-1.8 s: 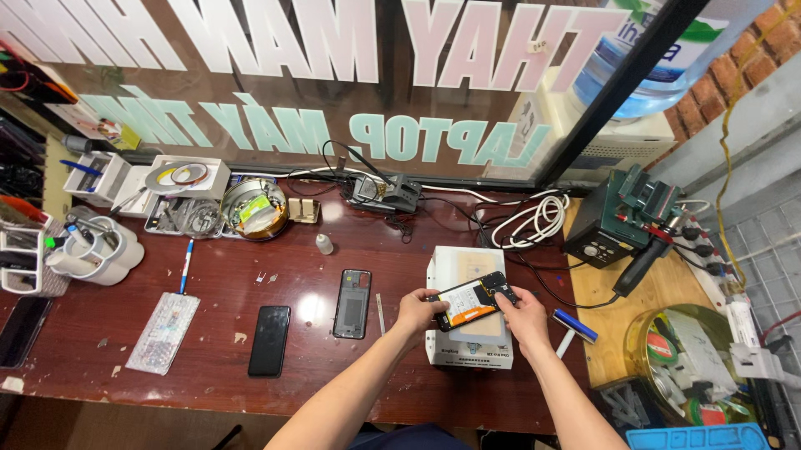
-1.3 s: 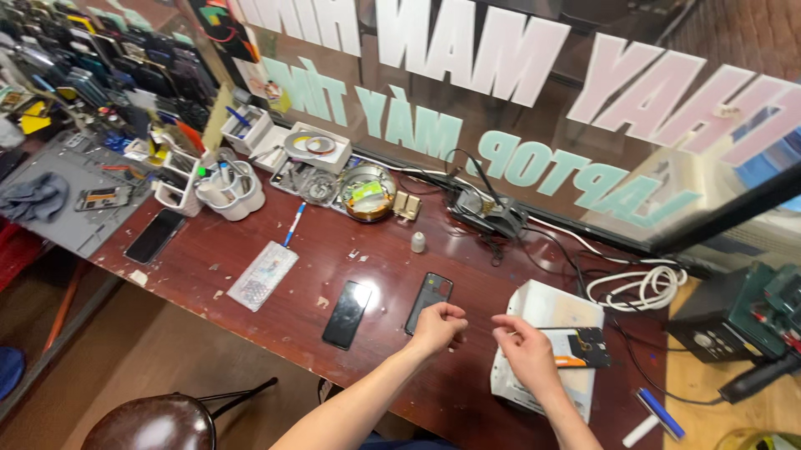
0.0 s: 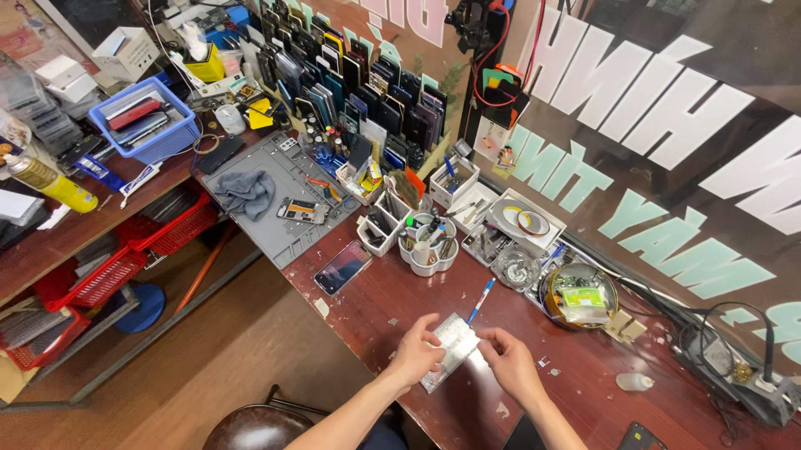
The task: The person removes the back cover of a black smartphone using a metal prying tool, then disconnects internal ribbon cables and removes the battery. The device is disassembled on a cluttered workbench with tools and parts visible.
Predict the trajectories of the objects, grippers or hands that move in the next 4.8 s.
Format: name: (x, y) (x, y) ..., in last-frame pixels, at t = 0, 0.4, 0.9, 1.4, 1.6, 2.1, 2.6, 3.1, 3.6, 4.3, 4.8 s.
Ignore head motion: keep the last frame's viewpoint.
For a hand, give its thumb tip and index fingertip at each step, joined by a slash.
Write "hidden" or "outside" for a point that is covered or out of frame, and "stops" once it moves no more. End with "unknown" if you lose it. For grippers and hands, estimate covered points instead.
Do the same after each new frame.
small silver precision screwdriver: hidden hidden hidden hidden hidden hidden hidden (291, 135) (309, 186) (327, 199) (323, 182)
left hand: (437, 353)/(437, 329) (414, 307)/(411, 305) (372, 278)/(360, 285) (338, 241)/(333, 249) (318, 213)/(324, 213) (330, 167)/(331, 147) (293, 147)/(288, 130) (293, 137)/(293, 132) (296, 173)/(298, 171) (309, 211)/(307, 218) (293, 191)/(295, 203)
right hand: (479, 344)/(478, 346) (429, 303)/(429, 308) (387, 271)/(387, 274) (356, 239)/(357, 241) (343, 216)/(342, 220) (328, 195)/(331, 196) (314, 183)/(316, 184) (309, 178)/(310, 180) (310, 206)/(314, 201) (324, 195)/(329, 192) (319, 181)/(324, 181)

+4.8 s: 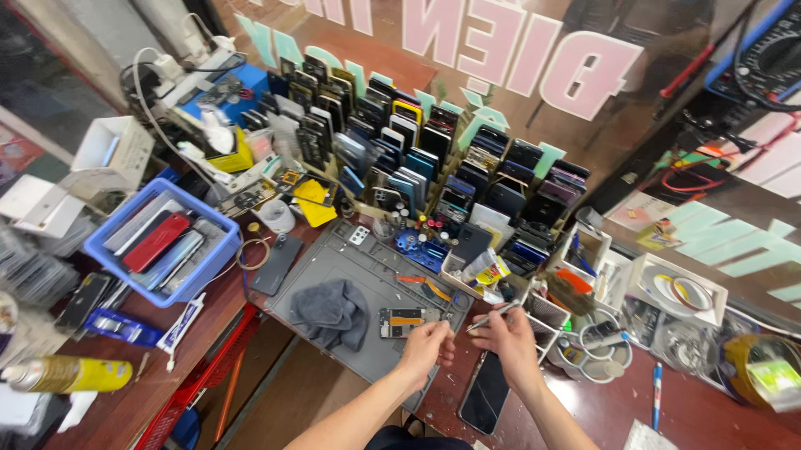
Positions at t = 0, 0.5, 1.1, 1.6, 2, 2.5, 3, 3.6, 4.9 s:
small silver precision screwdriver: (494, 314) (527, 381) outside outside outside outside outside outside outside
left hand: (446, 323)/(451, 339) (500, 383)/(505, 390) outside outside outside outside outside outside outside
right hand: (492, 314)/(491, 309) (526, 378)/(524, 378) outside outside outside outside outside outside outside

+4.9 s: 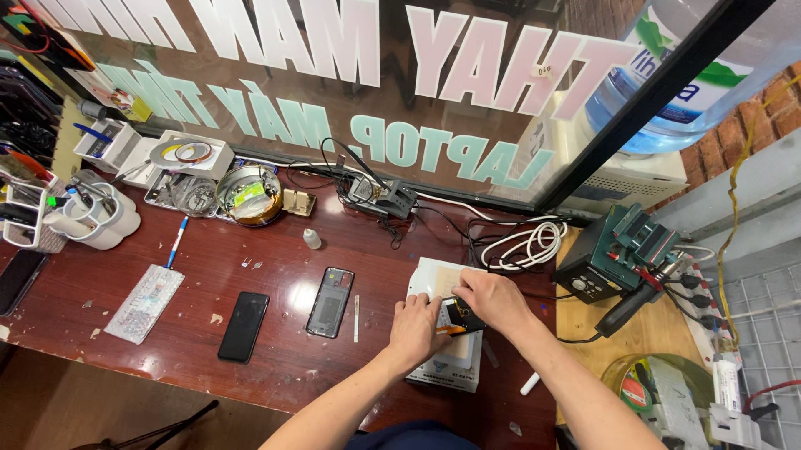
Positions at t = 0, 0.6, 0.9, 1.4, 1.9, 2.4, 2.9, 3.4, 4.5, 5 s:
small silver precision screwdriver: (459, 294) (460, 292) (459, 285) (459, 282) (458, 281) (465, 283) (482, 284) (493, 290) (472, 291) (464, 292)
left hand: (448, 342)/(439, 300) (450, 339)/(432, 309) (450, 300)/(447, 291) (450, 305)/(446, 299) (450, 304)/(446, 298) (447, 301)/(454, 296) (450, 293)/(449, 294) (422, 271)/(423, 272) (447, 331)/(448, 303) (448, 330)/(448, 302)
right hand: (457, 292)/(468, 286) (462, 287)/(463, 281) (465, 283)/(457, 276) (460, 280)/(448, 269) (462, 282)/(451, 273) (467, 283)/(458, 270) (481, 279)/(480, 264) (490, 288)/(488, 272) (485, 287)/(483, 271) (475, 283)/(482, 273)

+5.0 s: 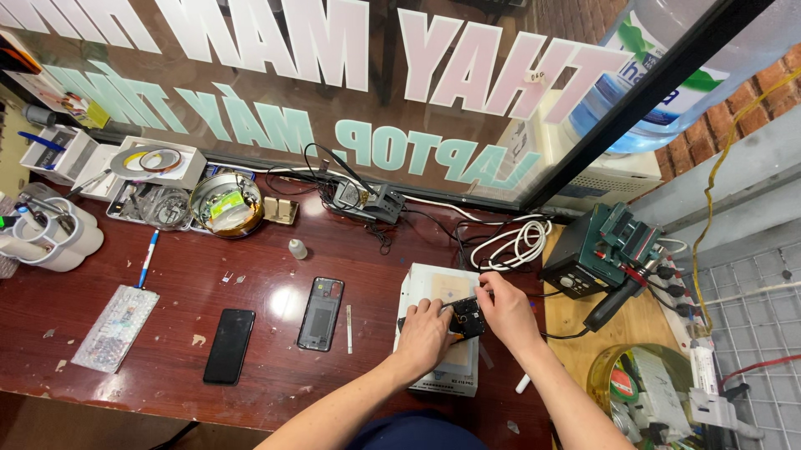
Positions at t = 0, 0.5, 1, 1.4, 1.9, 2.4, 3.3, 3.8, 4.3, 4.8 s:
small silver precision screwdriver: (466, 299) (459, 300) (463, 297) (463, 297) (469, 294) (488, 286) (494, 298) (489, 297) (481, 294) (475, 294)
left hand: (451, 338)/(449, 309) (451, 339)/(450, 310) (452, 338)/(449, 312) (452, 339)/(450, 310) (452, 341)/(450, 310) (456, 303)/(465, 299) (458, 305)/(460, 296) (417, 269)/(414, 270) (416, 281)/(415, 281) (417, 295)/(421, 289)
right hand: (476, 289)/(482, 278) (469, 288)/(469, 284) (472, 285)/(462, 277) (472, 284)/(462, 274) (470, 283)/(464, 273) (490, 280)/(485, 270) (495, 287)/(494, 278) (489, 284)/(491, 275) (479, 289)/(483, 283) (476, 287)/(477, 279)

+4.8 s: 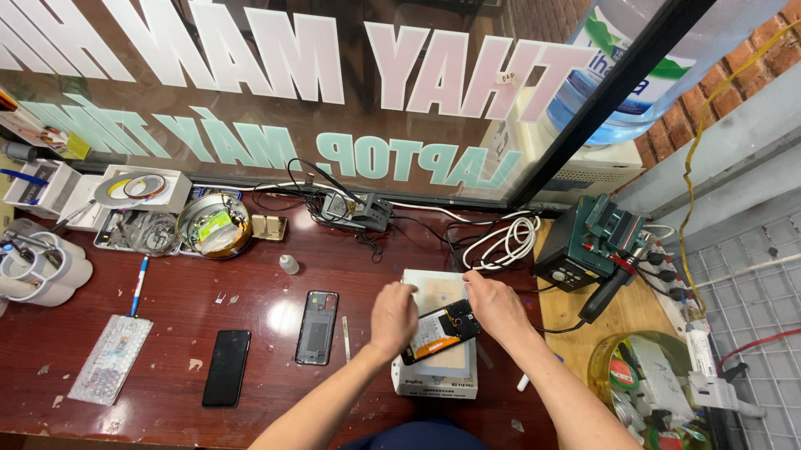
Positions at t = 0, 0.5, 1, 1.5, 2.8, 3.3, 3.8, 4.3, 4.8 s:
small silver precision screwdriver: (467, 294) (469, 294) (466, 293) (466, 291) (503, 295) (503, 299) (501, 309) stops
left hand: (410, 298)/(414, 293) (453, 348)/(444, 307) (452, 349)/(445, 307) (453, 349)/(445, 307) (463, 296)/(475, 288) (462, 296)/(473, 279) (404, 280)/(405, 267) (412, 284)/(413, 278) (413, 283)/(408, 273)
right hand: (467, 286)/(468, 278) (471, 288)/(469, 277) (470, 288)/(463, 280) (469, 283)/(459, 276) (502, 295)/(494, 284) (504, 296)/(498, 283) (501, 305)/(496, 294) stops

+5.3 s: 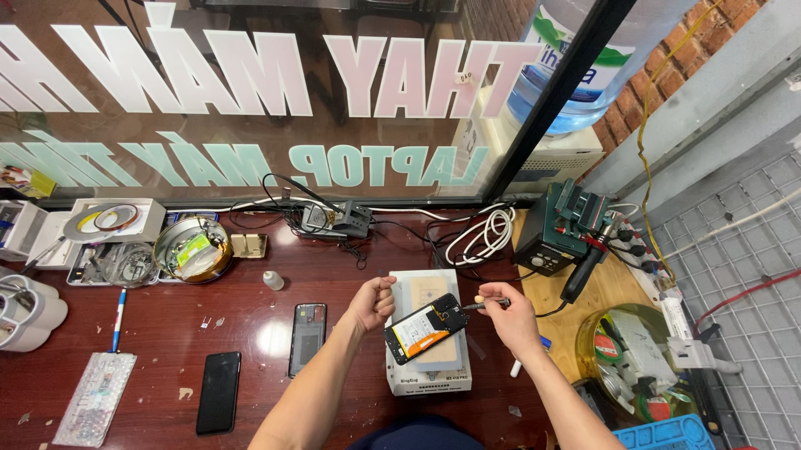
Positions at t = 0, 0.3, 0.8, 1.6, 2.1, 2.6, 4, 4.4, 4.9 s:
small silver precision screwdriver: (486, 304) (485, 302) (469, 305) (448, 302) (425, 306) (426, 305) (474, 293) (477, 298) (467, 291)
left hand: (390, 282)/(392, 279) (397, 281)/(395, 277) (442, 340)/(428, 304) (443, 342)/(430, 308) (406, 325)/(403, 308) (411, 321)/(410, 308) (444, 314)/(453, 291) (441, 314)/(446, 283) (394, 281)/(386, 263)
right hand: (486, 297)/(480, 289) (486, 297)/(482, 288) (470, 302)/(464, 292) (450, 298)/(456, 294) (446, 299)/(442, 293) (445, 300)/(432, 291) (474, 291)/(465, 282) (478, 294)/(471, 283) (468, 295)/(470, 286)

